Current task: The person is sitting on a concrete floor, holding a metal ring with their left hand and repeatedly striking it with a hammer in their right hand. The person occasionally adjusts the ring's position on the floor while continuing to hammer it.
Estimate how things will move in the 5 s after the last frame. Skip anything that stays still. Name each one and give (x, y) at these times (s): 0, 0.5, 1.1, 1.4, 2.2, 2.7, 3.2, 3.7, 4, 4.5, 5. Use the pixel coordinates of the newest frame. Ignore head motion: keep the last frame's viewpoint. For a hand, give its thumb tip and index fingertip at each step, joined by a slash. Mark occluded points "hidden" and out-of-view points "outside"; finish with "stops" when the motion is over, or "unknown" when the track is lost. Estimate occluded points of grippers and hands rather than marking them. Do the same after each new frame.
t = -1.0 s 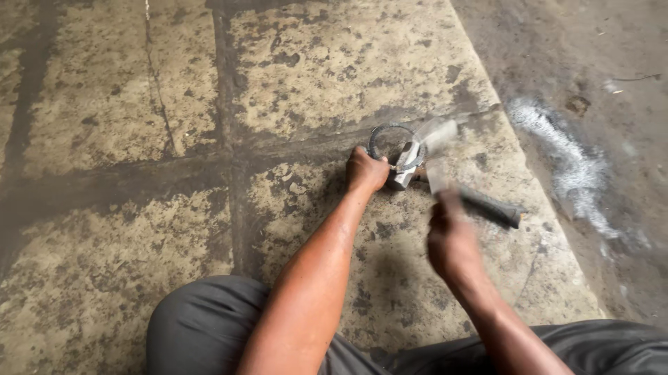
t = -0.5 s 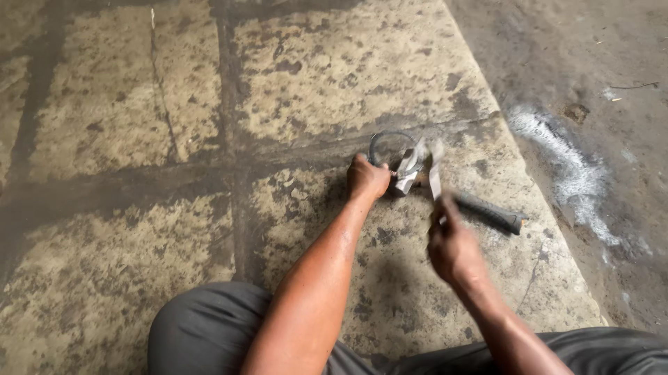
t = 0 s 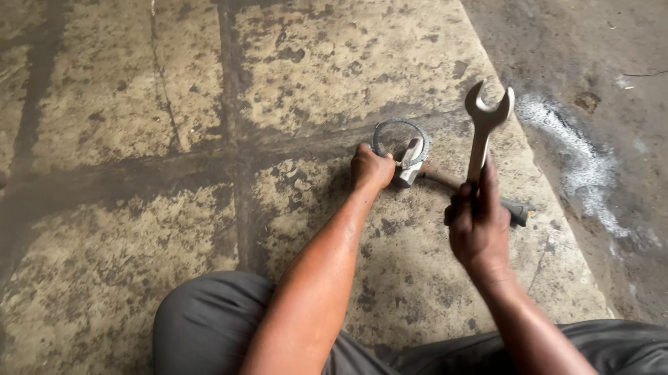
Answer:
steel open-end wrench: (478, 154) (421, 185) (450, 163) (452, 162) (426, 186) (459, 163) (455, 164) (444, 176) (435, 179) (449, 176) (469, 154)
left hand: (390, 153)/(369, 151) (387, 156)/(365, 151) (388, 155)/(368, 152) (389, 154)/(367, 151) (390, 156)/(370, 152) (391, 155)/(372, 152) (388, 157)/(369, 153) (386, 153)/(372, 150) (388, 153)/(373, 149) (400, 163)/(382, 155) (400, 161)/(379, 153)
right hand: (462, 193)/(464, 170) (432, 213)/(433, 193) (443, 202)/(455, 167) (446, 199)/(457, 165) (436, 212)/(440, 183) (454, 193)/(456, 176) (451, 201)/(461, 165) (447, 199)/(455, 173) (444, 206)/(450, 181) (448, 201)/(455, 172) (457, 195)/(473, 158)

